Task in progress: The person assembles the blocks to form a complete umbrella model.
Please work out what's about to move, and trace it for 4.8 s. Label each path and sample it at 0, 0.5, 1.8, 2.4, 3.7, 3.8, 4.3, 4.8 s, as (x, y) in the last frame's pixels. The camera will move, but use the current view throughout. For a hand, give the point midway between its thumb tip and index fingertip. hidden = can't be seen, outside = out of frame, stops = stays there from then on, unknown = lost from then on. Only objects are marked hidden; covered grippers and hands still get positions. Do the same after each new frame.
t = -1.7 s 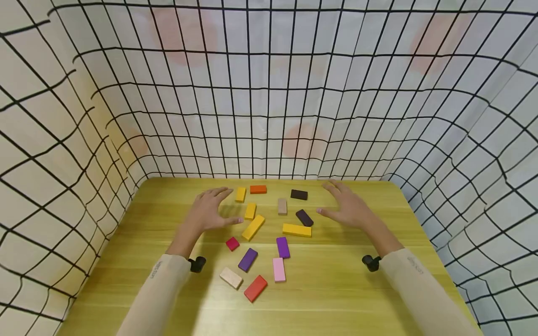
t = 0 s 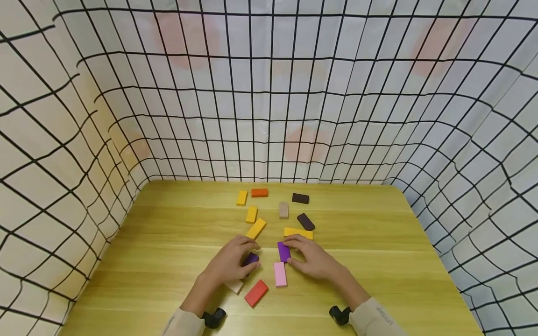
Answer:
bright purple block: (284, 251) (283, 249) (279, 240) stops
light pink block: (280, 274) (280, 274) (280, 274) (280, 274) (278, 270) (277, 267) (276, 258) (276, 256)
left hand: (265, 256) (266, 260) (281, 269) (283, 275) (282, 268) (280, 265) (280, 258) (280, 255)
right hand: (288, 250) (287, 249) (282, 240) (282, 237) stops

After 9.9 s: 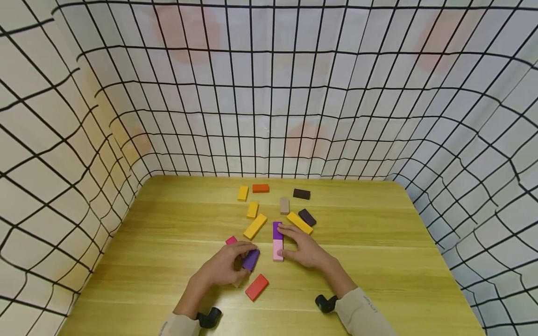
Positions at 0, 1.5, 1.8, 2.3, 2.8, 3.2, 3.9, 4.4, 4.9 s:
dark purple block: (250, 260) (278, 276) stops
left hand: (258, 258) (286, 276) (285, 276) (284, 273) (285, 272) (284, 272) (284, 259) (285, 255) (285, 254)

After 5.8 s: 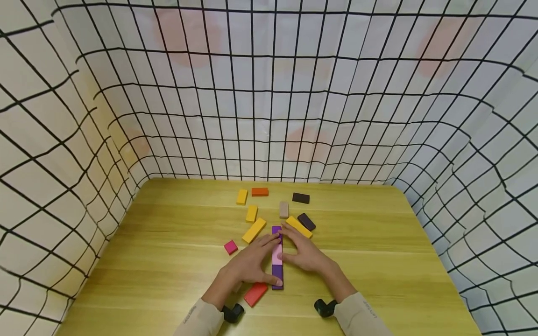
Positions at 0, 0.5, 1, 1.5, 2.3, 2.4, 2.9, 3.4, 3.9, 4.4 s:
long yellow block: (299, 228) (299, 228) (299, 228) (300, 228) (299, 227) (297, 227) (291, 224) stops
right hand: (282, 242) (282, 242) (290, 231) (299, 224) (299, 225) (297, 224) (291, 221) (288, 222) stops

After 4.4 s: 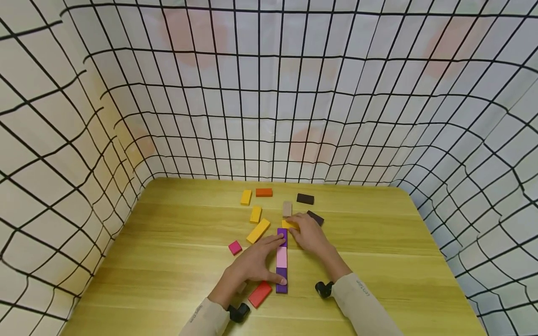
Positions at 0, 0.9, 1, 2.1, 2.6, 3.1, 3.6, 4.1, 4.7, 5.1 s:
long yellow block: (258, 231) (258, 231) (258, 231) (258, 231) (258, 231) (258, 231) (258, 231) (260, 230) (265, 229) (269, 228)
right hand: (291, 224) (287, 238) (286, 244) (285, 248) stops

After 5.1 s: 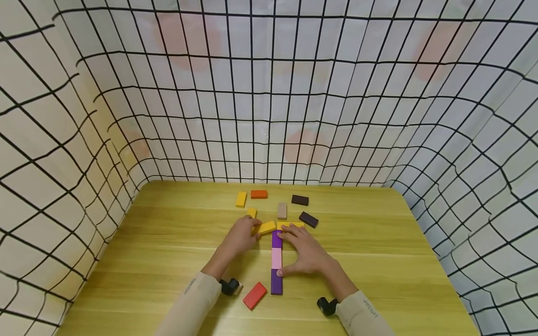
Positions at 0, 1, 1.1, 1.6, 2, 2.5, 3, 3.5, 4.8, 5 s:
left hand: (265, 230) (267, 225) (267, 226) (268, 225) (268, 225) (275, 230) (280, 247) (283, 252) unknown

